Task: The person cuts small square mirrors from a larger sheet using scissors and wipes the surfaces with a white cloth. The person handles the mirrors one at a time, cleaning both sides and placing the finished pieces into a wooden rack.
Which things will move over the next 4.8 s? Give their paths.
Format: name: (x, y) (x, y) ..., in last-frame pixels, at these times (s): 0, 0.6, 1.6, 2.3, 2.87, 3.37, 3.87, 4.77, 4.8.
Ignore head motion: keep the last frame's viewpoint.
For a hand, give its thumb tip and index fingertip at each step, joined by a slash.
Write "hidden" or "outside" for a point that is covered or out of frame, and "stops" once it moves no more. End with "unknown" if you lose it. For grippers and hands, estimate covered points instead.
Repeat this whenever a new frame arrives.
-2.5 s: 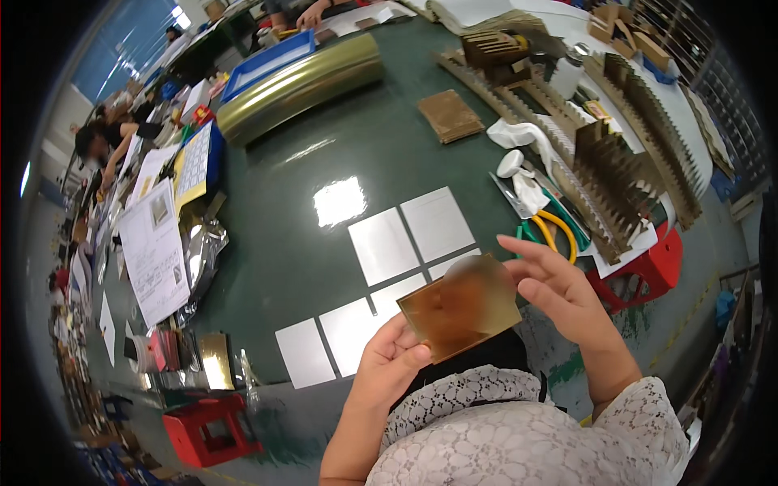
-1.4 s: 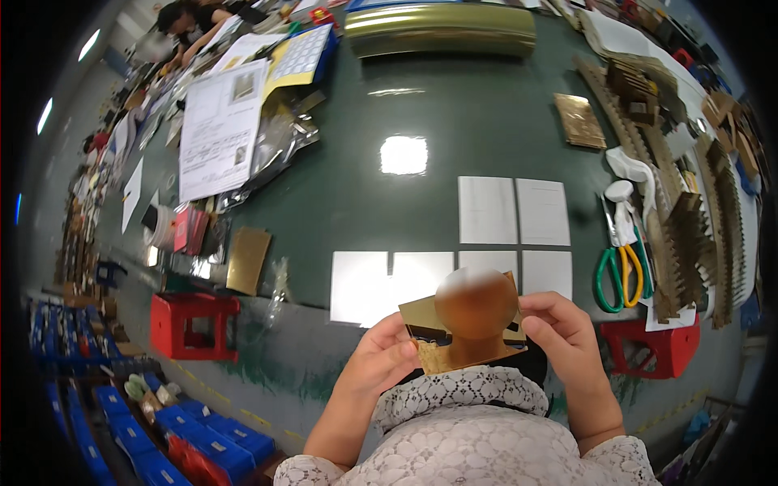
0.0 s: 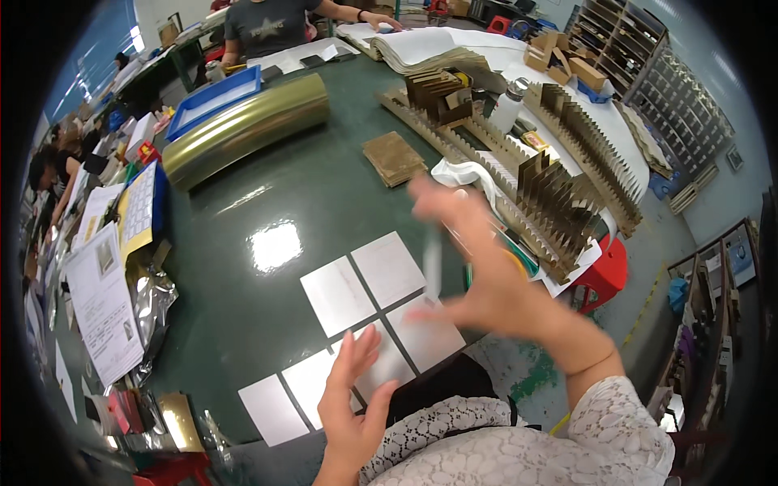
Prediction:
gold rectangular mirror: (433, 261) (532, 156) hidden hidden hidden hidden hidden hidden hidden
gold rectangular mirror: hidden hidden (470, 106) (354, 323) (356, 341) (363, 336) (352, 345) (309, 363) (306, 362)
knotted white cloth pad: (469, 219) (469, 219) (469, 219) (469, 219) (469, 219) (469, 219) (469, 219) (462, 200) (469, 190)
left hand: (387, 377)/(352, 332) (306, 374)/(287, 342) (298, 386)/(281, 361) (365, 389)/(347, 354) (329, 388)/(329, 351) (320, 372)/(335, 342) (310, 374)/(324, 344) (263, 385)/(270, 355) (259, 386)/(265, 356)
right hand: (412, 316)/(416, 193) (507, 175)/(536, 124) (453, 115)/(484, 82) (363, 382)/(336, 262) (417, 311)/(394, 274) (423, 309)/(403, 275) (411, 314)/(389, 284) (468, 206)/(476, 192) (468, 201)/(476, 185)

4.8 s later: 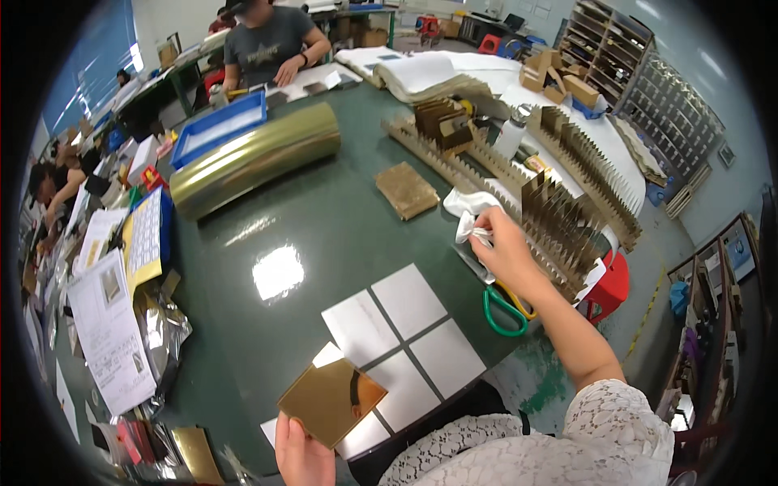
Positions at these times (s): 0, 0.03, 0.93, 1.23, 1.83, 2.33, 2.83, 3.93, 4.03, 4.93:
gold rectangular mirror: (332, 396) (329, 396) (338, 365) (337, 374) (382, 388) (387, 385) (395, 383) (385, 383) (385, 384) (379, 379)
knotted white cloth pad: (472, 228) (479, 219) (529, 117) (540, 109) (386, 360) (355, 378) (409, 341) (410, 375) (424, 355) (417, 382)
left hand: (288, 421)/(291, 390) (283, 422)/(286, 391) (295, 389)/(298, 361) (298, 406)/(307, 374) (360, 419)/(361, 373) (370, 419)/(365, 376) (376, 421)/(370, 379) (392, 437)/(361, 380) (390, 438)/(357, 380) (350, 414)/(347, 377)
right hand: (478, 235)/(485, 221) (478, 229)/(485, 214) (528, 108)/(534, 111) (529, 100)/(538, 104) (407, 367)/(378, 356) (380, 385)/(354, 376) (428, 350)/(410, 339) (433, 383)/(410, 379) (446, 362)/(426, 356) (445, 392)/(418, 388)

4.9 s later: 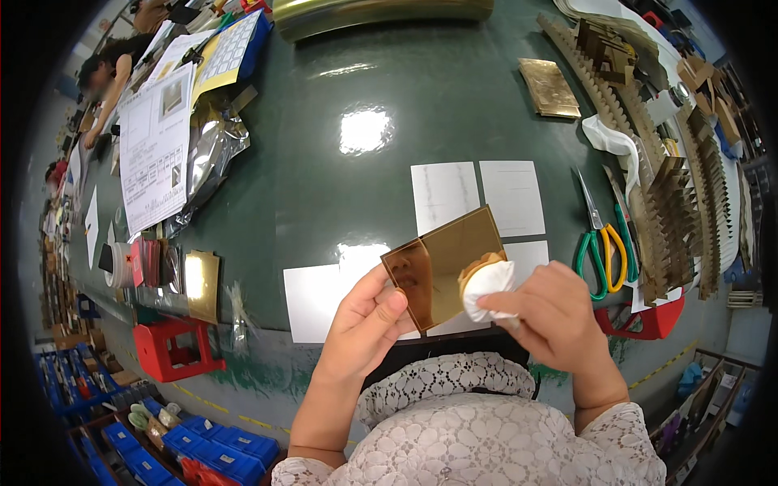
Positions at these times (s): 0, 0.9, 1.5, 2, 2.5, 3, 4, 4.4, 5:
gold rectangular mirror: (446, 269) (435, 286) (421, 276) (422, 267) (437, 281) (413, 264) (382, 283) (521, 298) (586, 314)
knotted white cloth pad: (490, 293) (537, 285) (552, 248) (573, 202) (572, 196) (569, 206) (563, 188) stops
loose white cloth: (611, 140) (611, 140) (611, 140) (611, 140) (611, 140) (611, 140) (605, 122) (690, 273) (625, 325)
left hand: (394, 296)/(410, 251) (367, 305)/(395, 264) (362, 291)/(383, 253) (364, 283)/(387, 248) (376, 282)/(406, 253) (355, 275)/(382, 241) (306, 295)/(326, 260) (476, 297)/(485, 273) (484, 334)/(489, 279)
right hand: (508, 319)/(488, 301) (533, 291)/(539, 290) (557, 259)/(561, 235) (572, 218)/(582, 210) (567, 208)/(582, 201) (569, 214)/(579, 206) (632, 127)/(635, 127) (723, 261)/(715, 247) (644, 311)/(631, 314)

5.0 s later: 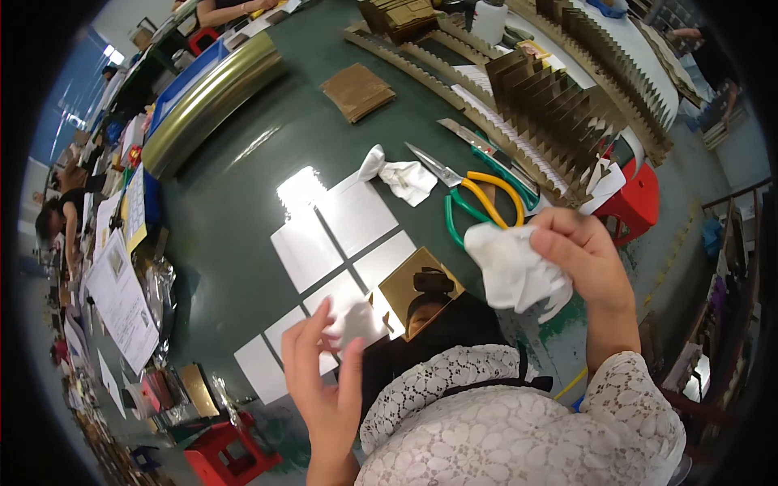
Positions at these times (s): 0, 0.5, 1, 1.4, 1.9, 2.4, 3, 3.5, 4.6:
loose white cloth: (517, 266) (488, 329) (491, 326) (473, 321) (460, 330) (465, 335) (483, 357) (494, 324) (519, 339)
left hand: (364, 345)/(335, 300) (479, 314)/(467, 310) (443, 297)/(450, 298) (420, 295)/(431, 292) (402, 308)/(410, 307) (399, 311)/(397, 297) (472, 330)/(474, 311) (479, 343)/(469, 314) (491, 348)/(493, 331)
right hand: (533, 237)/(522, 249) (515, 322)/(489, 282) (523, 305)/(489, 300) (524, 304)/(479, 287) (506, 302)/(480, 295) (502, 330)/(483, 314) (517, 364)/(490, 259) (517, 324)/(512, 304) (512, 357)/(512, 339)

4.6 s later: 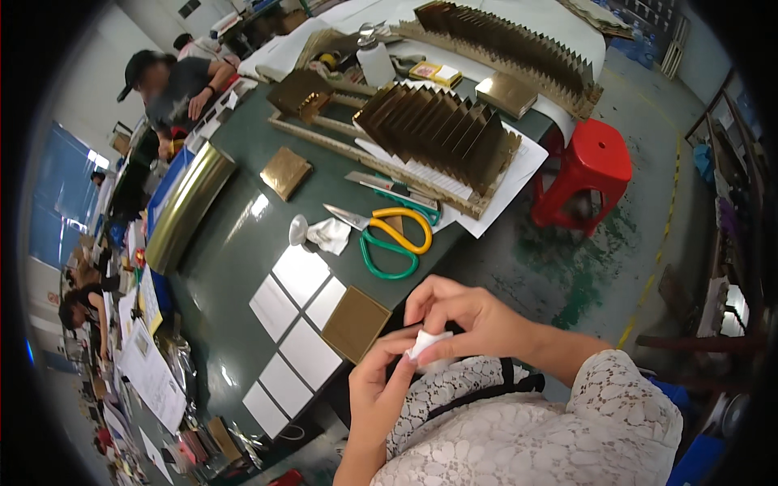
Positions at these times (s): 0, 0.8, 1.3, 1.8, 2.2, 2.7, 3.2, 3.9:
loose white cloth: (429, 345) (464, 68) (465, 76) (466, 92) (412, 325) (404, 324) (388, 304) (384, 308)
left hand: (418, 358)/(419, 343) (276, 353)/(285, 344) (297, 370)/(277, 351) (370, 370)/(320, 326) stops
right hand: (424, 362)/(424, 346) (475, 74)/(462, 70) (472, 70)/(458, 61) (483, 125)/(464, 110) (438, 327)/(414, 322) (427, 326)/(409, 322) (413, 314)/(394, 306) (412, 316)/(390, 307)

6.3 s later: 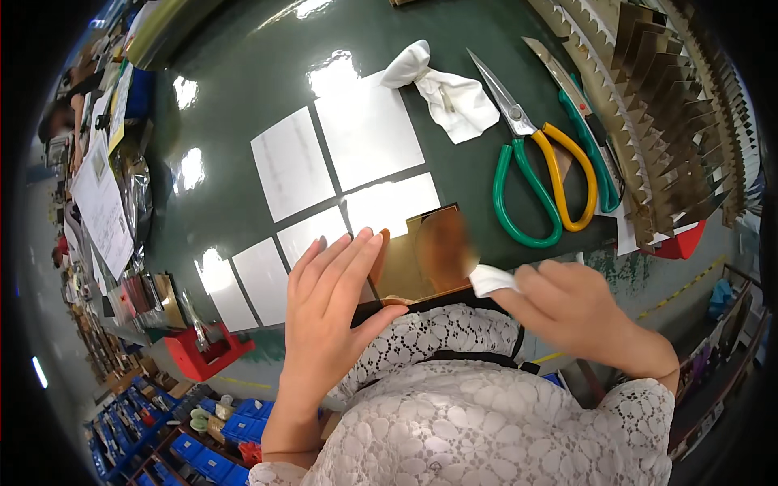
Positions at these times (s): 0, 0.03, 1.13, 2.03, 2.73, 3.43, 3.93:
loose white cloth: (492, 281) (488, 282) (463, 233) (459, 238) (451, 276) (431, 239) (422, 274)
right hand: (528, 302)/(516, 284) (513, 303)/(501, 286) (490, 265)/(482, 245) (491, 268)/(477, 251) (483, 300)/(470, 285) (467, 270)/(451, 255) (454, 300)/(443, 288)

